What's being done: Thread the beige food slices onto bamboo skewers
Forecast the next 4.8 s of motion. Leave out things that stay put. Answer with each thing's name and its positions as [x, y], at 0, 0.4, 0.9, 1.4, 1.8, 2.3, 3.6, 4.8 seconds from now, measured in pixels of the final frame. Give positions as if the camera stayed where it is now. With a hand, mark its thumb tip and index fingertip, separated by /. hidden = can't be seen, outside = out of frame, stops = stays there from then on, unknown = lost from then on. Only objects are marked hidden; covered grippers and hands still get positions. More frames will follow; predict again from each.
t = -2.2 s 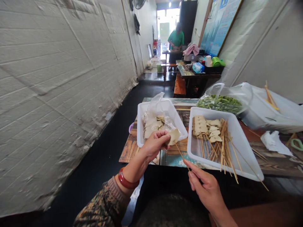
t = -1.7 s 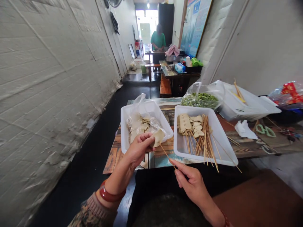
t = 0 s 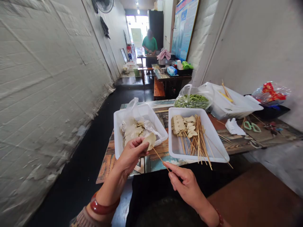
beige food slice: [150, 141] [150, 141] [149, 141] [147, 143] [146, 143] [146, 144] [151, 144] [157, 143]

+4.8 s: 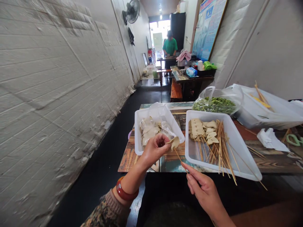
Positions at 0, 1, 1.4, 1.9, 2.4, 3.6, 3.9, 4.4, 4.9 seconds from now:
bamboo skewer: [180, 159] [190, 157] [186, 156] [183, 158] [184, 160] [181, 161] stops
beige food slice: [175, 143] [183, 144] [178, 143] [176, 144] [176, 146] [174, 147] stops
beige food slice: hidden hidden hidden hidden hidden [151, 126] [150, 128] [158, 134] [165, 137]
left hand: [172, 144]/[168, 145] [156, 130]/[156, 131] [159, 130]/[163, 131] [147, 130]/[149, 132] unknown
right hand: [187, 175]/[181, 163] [198, 173]/[191, 161] [194, 171]/[186, 161] [192, 175]/[184, 164] [193, 179]/[185, 166] [188, 178]/[182, 166] [187, 179]/[181, 166] [186, 178]/[179, 166] [188, 180]/[180, 168]

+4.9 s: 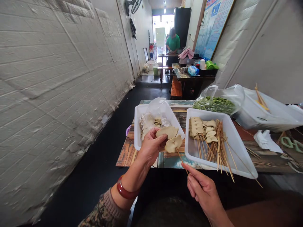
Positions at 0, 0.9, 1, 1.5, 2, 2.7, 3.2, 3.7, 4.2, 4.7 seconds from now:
beige food slice: [167, 132] [173, 132] [173, 133] [173, 133] [173, 134] [177, 135] stops
left hand: [170, 136]/[162, 134] [174, 135]/[165, 134] [174, 135]/[165, 134] [175, 135]/[167, 133] [175, 138]/[170, 136] [178, 136]/[172, 134] [179, 136]/[174, 141] [178, 138]/[171, 143] [177, 138]/[173, 143] [175, 138]/[171, 137]

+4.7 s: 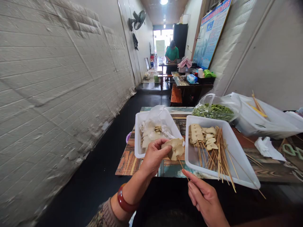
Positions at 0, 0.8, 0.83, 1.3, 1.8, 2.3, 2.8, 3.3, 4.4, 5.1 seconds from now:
bamboo skewer: [181, 164] [181, 164] [181, 164] [186, 163] [189, 163] [187, 161] [183, 162] [180, 163] [179, 168] [179, 169]
beige food slice: [177, 153] [178, 153] [178, 153] [182, 155] [186, 154] [183, 151] [179, 154] [177, 155] [175, 159] [175, 159]
beige food slice: [175, 144] [177, 145] [178, 145] [177, 147] [181, 146] [179, 144] [175, 146] [173, 147] [171, 150] [171, 151]
beige food slice: hidden hidden hidden hidden hidden hidden hidden [155, 134] [162, 142] [160, 140]
left hand: [175, 146]/[171, 145] [176, 147]/[170, 146] [177, 148]/[170, 147] [169, 135]/[168, 134] [168, 137]/[173, 137] [159, 130]/[163, 131] [154, 137]/[156, 136] [156, 133]/[152, 133] [165, 145]/[159, 141] [161, 140]/[157, 139]
right hand: [189, 182]/[181, 170] [188, 179]/[180, 170] [188, 179]/[180, 170] [193, 178]/[185, 169] [196, 177]/[188, 169] [194, 174]/[185, 166] [191, 176]/[182, 167] [187, 178]/[179, 169] [187, 182]/[179, 174] [187, 184]/[180, 174]

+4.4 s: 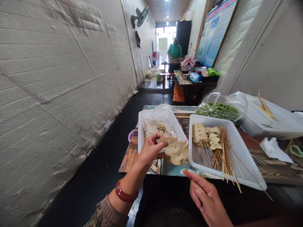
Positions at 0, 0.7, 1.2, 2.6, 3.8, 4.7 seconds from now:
bamboo skewer: [184, 166] [183, 167] [180, 167] [187, 173] [184, 164] [183, 163]
beige food slice: [179, 157] [180, 158] [176, 159] [183, 166] [181, 159] [180, 158]
beige food slice: [175, 149] [175, 150] [172, 151] [178, 157] [178, 150] [177, 148]
beige food slice: [167, 141] [165, 138] [167, 139] [172, 140] stops
right hand: [192, 181]/[183, 172] [192, 183]/[184, 172] [189, 183]/[180, 173] [193, 189]/[183, 180] [193, 182]/[184, 172] [192, 181]/[184, 171]

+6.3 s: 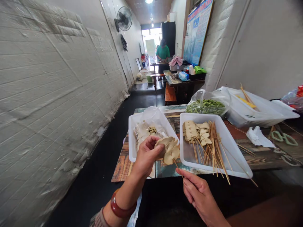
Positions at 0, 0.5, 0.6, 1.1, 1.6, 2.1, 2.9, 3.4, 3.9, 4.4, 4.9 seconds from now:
beige food slice: [172, 156] [173, 157] [173, 157] [172, 158] [172, 159] [175, 158] [173, 162] [173, 166] stops
beige food slice: [170, 148] [170, 150] [171, 150] [170, 150] [168, 151] [174, 153] [173, 155] [173, 158] stops
beige food slice: [165, 143] [165, 144] [166, 145] [163, 146] [163, 143] [171, 148] [170, 150] [168, 152] stops
left hand: [165, 144]/[160, 142] [165, 144]/[160, 143] [165, 144]/[160, 144] [165, 146]/[159, 145] [161, 141]/[157, 138] [170, 153]/[169, 151] [170, 149]/[168, 151] [168, 150]/[167, 153] stops
right hand: [183, 178]/[174, 171] [184, 179]/[176, 170] [184, 180]/[176, 170] [184, 179]/[176, 170] [184, 181]/[177, 172] [185, 180]/[179, 171] [188, 183]/[179, 170] stops

